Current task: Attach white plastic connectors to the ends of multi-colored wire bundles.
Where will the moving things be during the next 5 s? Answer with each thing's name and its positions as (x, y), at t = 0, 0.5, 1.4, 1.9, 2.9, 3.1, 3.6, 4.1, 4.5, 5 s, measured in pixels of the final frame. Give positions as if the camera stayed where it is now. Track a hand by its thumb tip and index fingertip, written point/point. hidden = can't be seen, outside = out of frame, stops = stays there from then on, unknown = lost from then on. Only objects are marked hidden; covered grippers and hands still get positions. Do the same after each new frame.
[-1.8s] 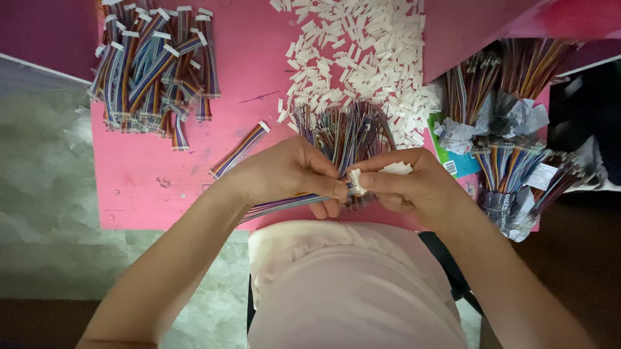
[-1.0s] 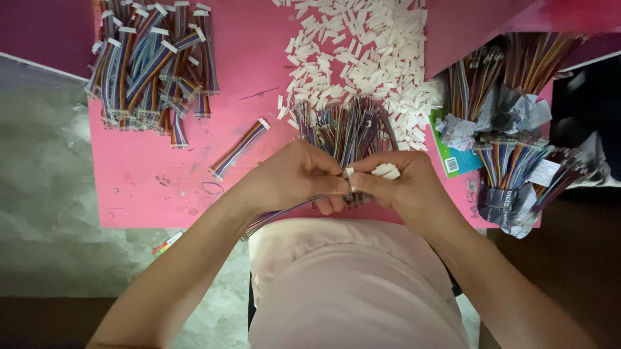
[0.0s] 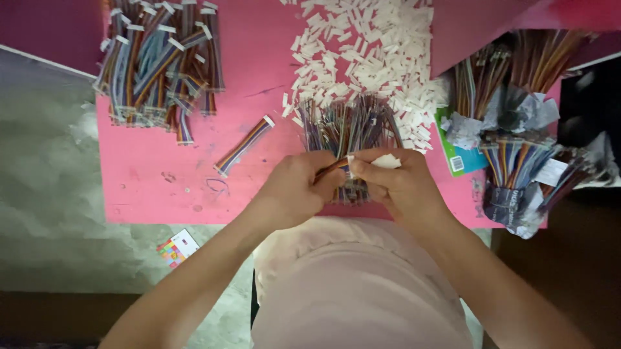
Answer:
multi-colored ribbon wire bundle: (325, 171) (236, 129) stops
multi-colored ribbon wire bundle: hidden hidden (352, 136) (332, 159) (332, 201) (326, 202) (328, 201) (329, 203) (328, 198) (321, 199)
handful of white plastic connectors: (386, 162) (418, 149) (384, 182) (388, 193) (398, 174) (396, 177) (394, 178) (392, 179) (383, 189) (395, 166)
white plastic connector: (350, 164) (263, 106) stops
left hand: (340, 175)/(332, 182) (303, 153)/(306, 146) (356, 175)/(367, 175) (342, 117)/(353, 120) (362, 166)/(368, 169) (362, 169)/(361, 178) (357, 162)/(364, 169) (358, 174)/(367, 178) (355, 169)/(366, 174) (356, 176)/(364, 181)
right hand: (359, 165)/(353, 159) (418, 118)/(397, 130) (358, 191)/(352, 195) (360, 200)/(355, 205) (383, 140)/(390, 166) (378, 140)/(384, 176) (370, 140)/(355, 152) (380, 150)/(361, 141) (372, 162)/(363, 162) (380, 173)/(372, 175)

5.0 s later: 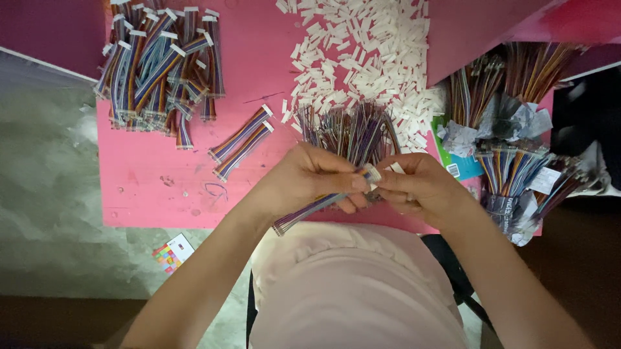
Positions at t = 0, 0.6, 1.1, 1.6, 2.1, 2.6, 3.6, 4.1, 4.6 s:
multi-colored ribbon wire bundle: (323, 203) (328, 203) (310, 205) (312, 202) (313, 204) (310, 207) (332, 179) (243, 148) (243, 148)
handful of white plastic connectors: (397, 171) (395, 199) (405, 199) (412, 199) (414, 188) (396, 182) (388, 177) (394, 188) (400, 199)
white plastic connector: (373, 175) (377, 175) (372, 184) (374, 182) (374, 184) (362, 181) (355, 172) (271, 127) (271, 127)
left hand: (359, 180)/(366, 185) (362, 179)/(371, 182) (355, 195)/(355, 203) (356, 191)/(358, 198) (358, 194)/(358, 201) (357, 190)/(353, 200) (348, 181)/(343, 192) (352, 182)/(334, 175) (357, 174)/(357, 177)
right hand: (382, 177)/(373, 179) (378, 185)/(369, 175) (386, 183)/(374, 173) (386, 182)/(375, 171) (385, 183)/(374, 179) (368, 184)/(365, 178) (363, 172)/(357, 172) (383, 170)/(384, 181) (385, 187)/(395, 202)

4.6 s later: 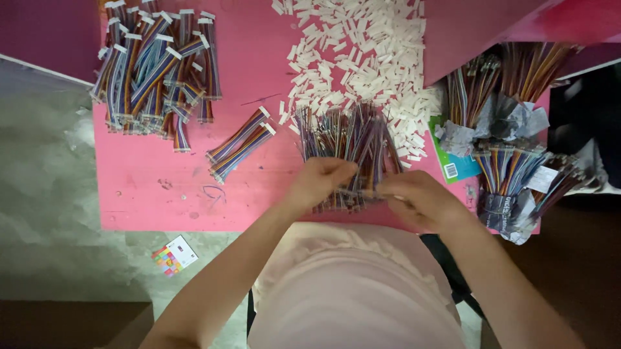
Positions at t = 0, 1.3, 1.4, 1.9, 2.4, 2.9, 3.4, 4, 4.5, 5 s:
multi-colored ribbon wire bundle: (375, 157) (341, 118) (339, 122) (335, 155) (342, 207) (339, 209) (331, 202) (324, 208) (327, 210) (327, 213)
handful of white plastic connectors: (399, 198) (403, 188) (406, 186) (392, 209) (404, 180) (402, 184) (395, 184) (393, 196) (393, 206) (383, 196)
left hand: (355, 174)/(355, 177) (358, 161)/(367, 159) (370, 171)/(378, 171) (318, 101)/(336, 103) (371, 176)/(377, 179) (365, 176)/(373, 177) (359, 168)/(366, 175) (354, 185)/(361, 191) (358, 191)/(366, 194) (358, 193)/(366, 196)
right hand: (383, 186)/(394, 202) (370, 190)/(367, 201) (371, 187)/(372, 196) (360, 213)/(365, 224) (386, 147)/(382, 174) (387, 150)/(389, 185) (393, 138)/(356, 151) (377, 168)/(369, 171) (375, 183)/(359, 177) (373, 165)/(355, 167)

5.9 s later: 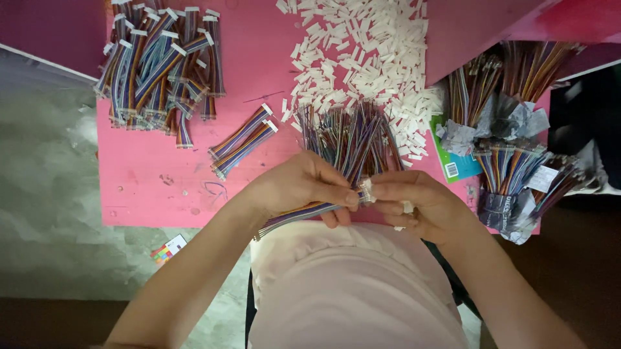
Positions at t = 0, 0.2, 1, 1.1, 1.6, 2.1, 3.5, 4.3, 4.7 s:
multi-colored ribbon wire bundle: (309, 210) (308, 209) (308, 206) (307, 207) (305, 208) (306, 211) (261, 127) (240, 140) (240, 140)
handful of white plastic connectors: (407, 207) (407, 207) (411, 206) (411, 206) (400, 184) (397, 182) (422, 169) (392, 202) (402, 216)
white plastic connector: (367, 189) (368, 191) (369, 192) (370, 192) (366, 191) (360, 185) (267, 112) stops
left hand: (353, 196)/(353, 205) (352, 197)/(352, 206) (354, 199)/(352, 207) (355, 199)/(353, 209) (353, 197)/(351, 207) (357, 192)/(353, 204) (273, 135)/(270, 125) (361, 192)/(360, 170) (355, 170)/(371, 169)
right hand: (379, 188)/(367, 190) (381, 191)/(369, 192) (381, 191)/(368, 182) (381, 190)/(368, 181) (376, 192)/(367, 186) (364, 190)/(361, 182) (417, 134)/(402, 152) (373, 174)/(380, 190) (377, 188)/(381, 203)

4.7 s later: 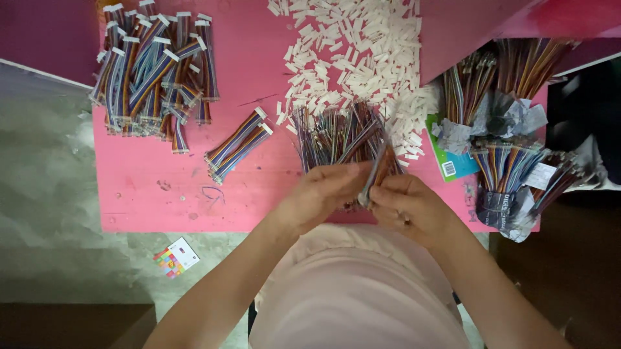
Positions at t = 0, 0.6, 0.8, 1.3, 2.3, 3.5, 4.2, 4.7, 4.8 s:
multi-colored ribbon wire bundle: (377, 170) (358, 133) (344, 146) (340, 202) (333, 205) (324, 204) (325, 197) (309, 202) (309, 202)
handful of white plastic connectors: (403, 217) (392, 191) (386, 199) hidden hidden (394, 187) (399, 199) (407, 198) (408, 198)
left hand: (354, 172)/(371, 170) (366, 182)/(377, 176) (350, 149)/(362, 153) (368, 171)/(371, 174) (360, 173)/(369, 179) (349, 176)/(359, 181) (353, 173)/(362, 177) (352, 191)/(354, 201) (353, 192)/(354, 201)
right hand: (377, 190)/(381, 204) (367, 195)/(359, 194) (358, 204)/(353, 203) (386, 141)/(378, 171) (376, 154)/(361, 165) (392, 167)/(378, 165) (376, 179)/(368, 165) (385, 185)/(372, 172) (385, 183)/(372, 173)

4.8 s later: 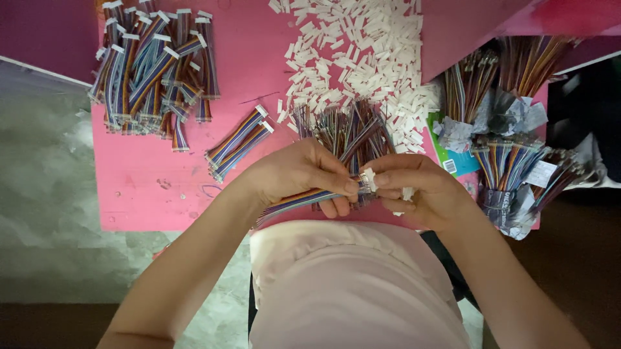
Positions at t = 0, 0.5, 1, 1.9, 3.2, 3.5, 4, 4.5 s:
multi-colored ribbon wire bundle: (309, 197) (307, 196) (309, 197) (291, 207) (311, 202) (330, 172) (337, 169) (335, 165)
handful of white plastic connectors: (408, 194) (409, 196) (415, 197) (393, 175) (401, 172) (398, 172) (396, 168) (389, 169)
white plastic connector: (370, 179) (368, 180) (371, 177) (358, 174) (367, 172) (364, 168) (367, 161) (359, 159)
left hand: (352, 187)/(353, 196) (353, 186)/(353, 195) (357, 184)/(354, 193) (355, 183)/(350, 194) (346, 179)/(349, 180) (345, 180)/(332, 185) (354, 170)/(345, 175) (348, 169)/(342, 171)
right hand: (385, 180)/(371, 169) (381, 182)/(370, 171) (384, 179)/(373, 169) (363, 180)/(359, 173) (374, 174)/(367, 167) (368, 173)/(364, 166) (374, 167)/(367, 161) (367, 165)/(360, 157)

